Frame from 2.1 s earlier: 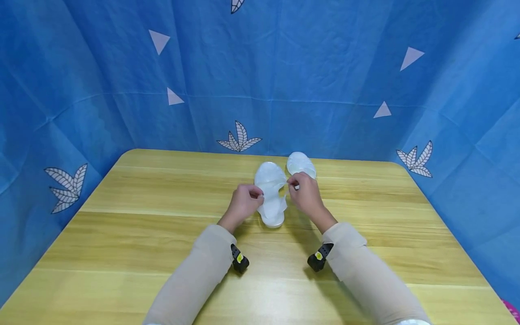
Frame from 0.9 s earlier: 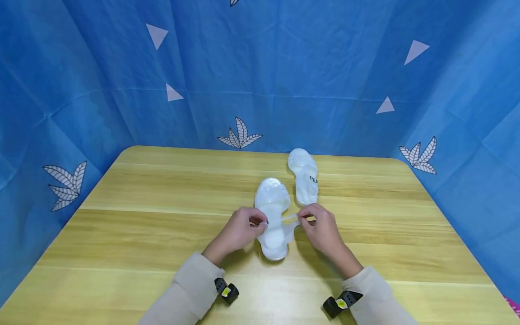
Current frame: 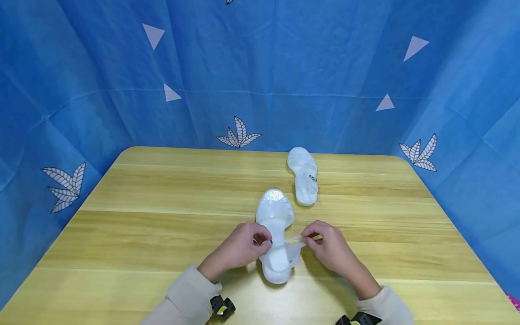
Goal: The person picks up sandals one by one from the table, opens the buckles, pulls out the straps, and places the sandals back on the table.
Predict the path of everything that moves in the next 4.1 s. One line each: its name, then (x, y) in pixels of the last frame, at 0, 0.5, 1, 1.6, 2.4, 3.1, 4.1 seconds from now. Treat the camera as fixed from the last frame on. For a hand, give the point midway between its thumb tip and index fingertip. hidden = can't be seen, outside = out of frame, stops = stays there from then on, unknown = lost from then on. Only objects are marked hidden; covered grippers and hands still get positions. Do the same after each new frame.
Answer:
left hand: (272, 243) (264, 236) (259, 250) (259, 250) (260, 247) stops
right hand: (305, 237) (297, 226) (274, 223) (265, 240) stops

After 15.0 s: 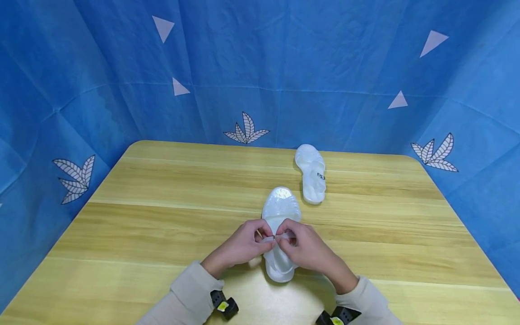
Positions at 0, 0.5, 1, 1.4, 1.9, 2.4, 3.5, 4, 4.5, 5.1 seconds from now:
right hand: (281, 238) (281, 239) (281, 239) (282, 238) (277, 236) (277, 238) (281, 237) (282, 236) (283, 226) (304, 233)

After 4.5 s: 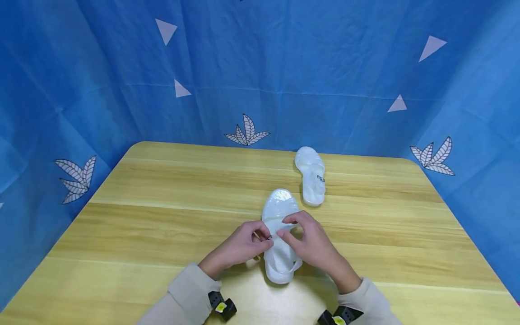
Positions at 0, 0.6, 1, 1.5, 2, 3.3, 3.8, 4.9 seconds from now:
translucent white sandal: (280, 234) (280, 234) (280, 235) (280, 233) (278, 220) (276, 191) (278, 183) (278, 175)
left hand: (274, 240) (271, 241) (271, 244) (269, 241) (268, 227) (268, 196) (269, 186) (270, 177)
right hand: (283, 228) (303, 234) (297, 245) (288, 248) (286, 231) (285, 195) (287, 184) unknown

